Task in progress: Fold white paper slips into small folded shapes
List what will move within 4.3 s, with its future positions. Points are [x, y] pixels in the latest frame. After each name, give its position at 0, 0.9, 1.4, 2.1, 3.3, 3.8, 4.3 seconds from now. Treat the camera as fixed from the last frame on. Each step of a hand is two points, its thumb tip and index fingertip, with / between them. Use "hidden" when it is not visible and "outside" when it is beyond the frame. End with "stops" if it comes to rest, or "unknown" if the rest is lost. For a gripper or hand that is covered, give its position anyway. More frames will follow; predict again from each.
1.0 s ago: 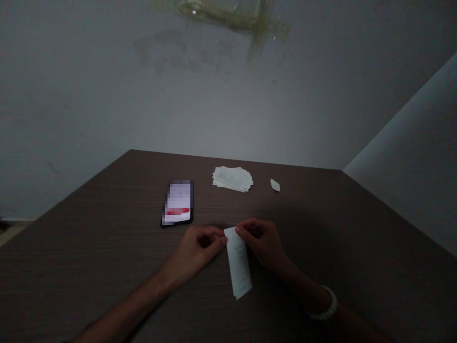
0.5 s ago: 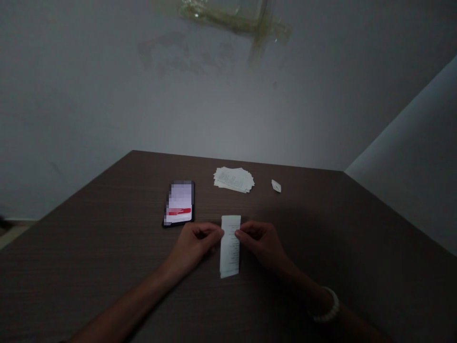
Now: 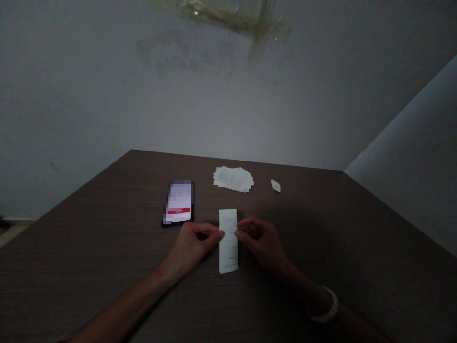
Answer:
white printed paper slip: [228, 241] [233, 240] [236, 239] [232, 227] [228, 236] [229, 243] [235, 233]
left hand: [227, 234]/[225, 245] [230, 239]/[234, 240] [228, 237]/[229, 242] [218, 228]/[217, 234] [212, 227]/[215, 223] [215, 230]/[224, 236] [224, 232]/[220, 230]
right hand: [235, 233]/[238, 230] [238, 229]/[238, 228] [241, 228]/[233, 231] [243, 223]/[241, 227] [244, 226]/[242, 226] [235, 240]/[228, 231] [238, 230]/[239, 227]

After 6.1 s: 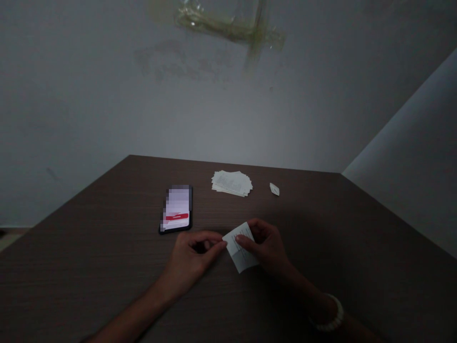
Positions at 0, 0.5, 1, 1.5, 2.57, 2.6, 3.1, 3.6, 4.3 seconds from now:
white printed paper slip: [241, 248] [241, 247] [240, 253] [239, 253] [238, 252] [238, 252] [237, 260] [235, 259] [235, 254]
right hand: [236, 239]/[241, 236] [236, 239]/[241, 236] [236, 240]/[241, 240] [237, 237]/[241, 240] [236, 237]/[239, 239] [235, 237]/[239, 239] [240, 232]/[241, 242] [240, 235]/[240, 236] [242, 230]/[243, 235]

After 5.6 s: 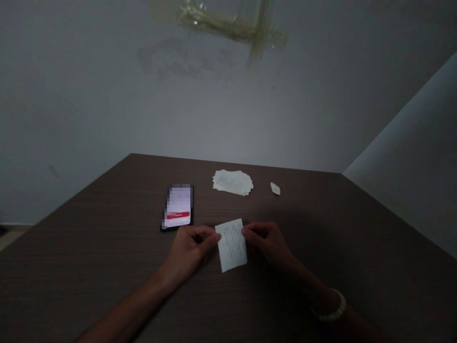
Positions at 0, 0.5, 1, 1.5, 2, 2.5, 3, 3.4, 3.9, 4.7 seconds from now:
white printed paper slip: [231, 245] [230, 241] [229, 240] [231, 239] [230, 235] [233, 232] [231, 230] [229, 231] [230, 239] [227, 249]
left hand: [224, 234]/[220, 246] [223, 233]/[222, 243] [220, 231]/[220, 238] [225, 236]/[223, 245] [224, 235]/[222, 245] [227, 239]/[224, 249] [225, 237]/[223, 247] [224, 236]/[221, 247] [222, 233]/[221, 244] [216, 242]/[221, 243]
right hand: [241, 232]/[239, 238] [238, 236]/[238, 239] [238, 234]/[236, 239] [239, 233]/[239, 237] [240, 232]/[237, 236] [242, 229]/[241, 233] [241, 232]/[241, 237] [240, 232]/[240, 240] [238, 235]/[237, 235] [237, 248]/[233, 248]

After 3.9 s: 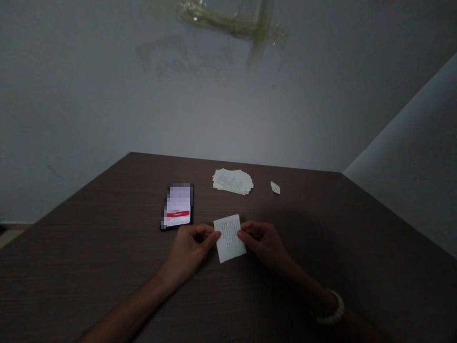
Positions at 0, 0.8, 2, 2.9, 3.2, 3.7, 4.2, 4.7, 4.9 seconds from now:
white printed paper slip: [230, 238] [228, 248] [229, 244] [241, 236] [241, 236] [242, 237] [242, 237] [237, 244] [235, 243]
left hand: [223, 232]/[221, 242] [216, 241]/[221, 241] [216, 242]/[221, 244] [219, 259]/[236, 255] [220, 262]/[235, 258] [220, 264]/[234, 259] [222, 261]/[230, 262] [226, 262]/[239, 244] [228, 267]/[234, 249]
right hand: [238, 234]/[237, 234] [237, 247]/[233, 247] [244, 274]/[228, 266] [249, 272]/[235, 253] [248, 272]/[235, 255] [268, 260]/[254, 247] [264, 244]/[257, 235] [246, 243]/[242, 233] [244, 244]/[240, 237]

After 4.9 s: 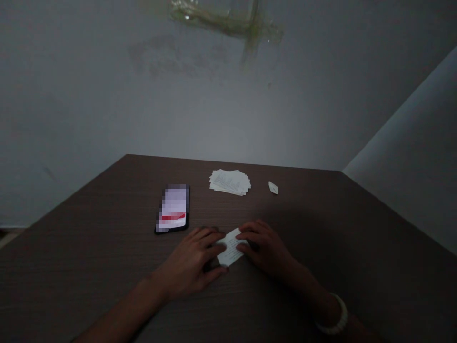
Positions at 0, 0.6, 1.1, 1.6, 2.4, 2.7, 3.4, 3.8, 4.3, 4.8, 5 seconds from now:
left hand: [224, 271]/[230, 253] [222, 268]/[230, 243] [219, 265]/[233, 234] [216, 252]/[224, 251] [224, 254]/[228, 236] [225, 252]/[230, 243] [223, 252]/[229, 243] [221, 260]/[229, 250] [223, 250]/[226, 250] [224, 244]/[226, 249] [228, 248]/[229, 252]
right hand: [241, 247]/[236, 240] [240, 263]/[235, 249] [244, 247]/[241, 228] [244, 251]/[238, 245] [241, 254]/[237, 251] [240, 255]/[237, 250] [239, 247]/[234, 233] [235, 259]/[231, 245] [241, 244]/[237, 246] [239, 245]/[235, 241] [237, 242]/[234, 243]

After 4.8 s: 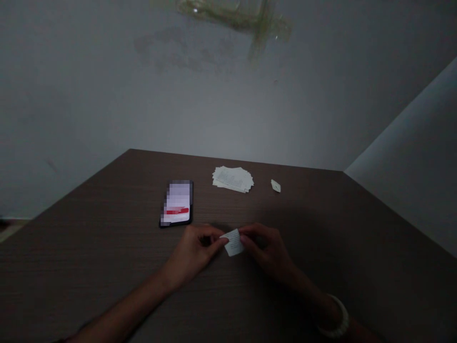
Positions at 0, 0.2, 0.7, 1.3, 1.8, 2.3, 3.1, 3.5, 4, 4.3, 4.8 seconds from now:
white printed paper slip: [233, 242] [236, 247] [237, 247] [238, 249] [238, 252] [231, 255] [227, 256] [227, 255] [226, 253] [228, 253] [232, 252]
left hand: [227, 238]/[229, 244] [231, 243]/[232, 247] [231, 241]/[231, 248] [232, 241]/[231, 245] [231, 244]/[232, 251] [227, 241]/[229, 251] [222, 249]/[227, 246] [226, 249]/[225, 246] [227, 268]/[226, 240] [225, 263]/[229, 242] [225, 251]/[230, 254]
right hand: [242, 239]/[238, 236] [241, 237]/[237, 238] [240, 237]/[238, 238] [241, 238]/[241, 240] [239, 241]/[239, 242] [238, 240]/[237, 245] [236, 248]/[235, 247] [237, 267]/[234, 245] [236, 272]/[233, 241] [235, 270]/[235, 242] [237, 244]/[237, 240]

